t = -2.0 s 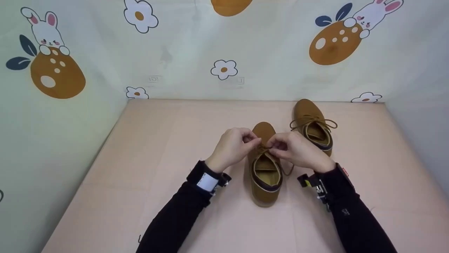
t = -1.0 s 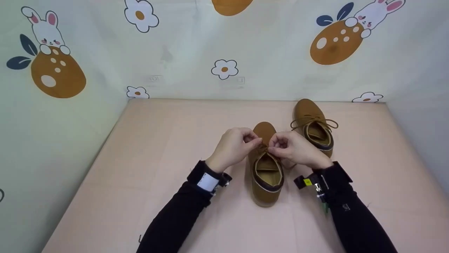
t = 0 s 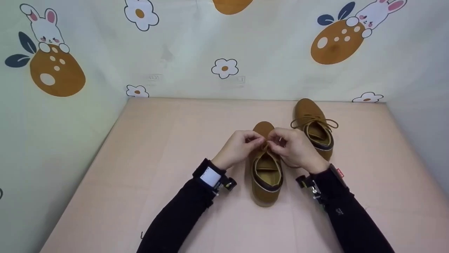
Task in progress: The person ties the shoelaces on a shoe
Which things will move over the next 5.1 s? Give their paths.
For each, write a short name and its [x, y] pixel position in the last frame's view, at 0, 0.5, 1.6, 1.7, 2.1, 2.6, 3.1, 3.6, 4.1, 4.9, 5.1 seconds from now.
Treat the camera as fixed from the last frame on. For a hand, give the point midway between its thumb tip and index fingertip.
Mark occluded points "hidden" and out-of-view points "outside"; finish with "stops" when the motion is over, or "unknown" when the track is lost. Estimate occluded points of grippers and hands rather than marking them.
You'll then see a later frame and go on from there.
left hand: [262, 143] [261, 146] [251, 149] [247, 150] [247, 152] [241, 151] [239, 148] [237, 153] [237, 151] [234, 152] [233, 154]
right hand: [267, 144] [267, 143] [281, 148] [287, 150] [287, 154] [295, 153] [284, 159] [293, 154] [299, 153] [302, 156] [301, 159]

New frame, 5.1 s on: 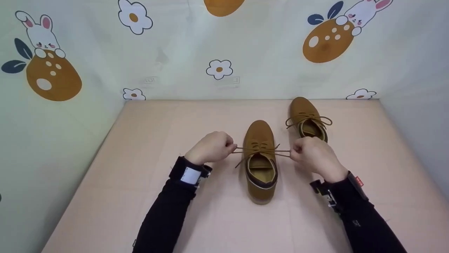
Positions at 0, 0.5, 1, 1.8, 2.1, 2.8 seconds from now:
left hand: [229, 153] [227, 153] [227, 153] [226, 151] [228, 153] [251, 162]
right hand: [296, 156] [297, 159] [296, 160] [297, 157] [294, 157] [269, 167]

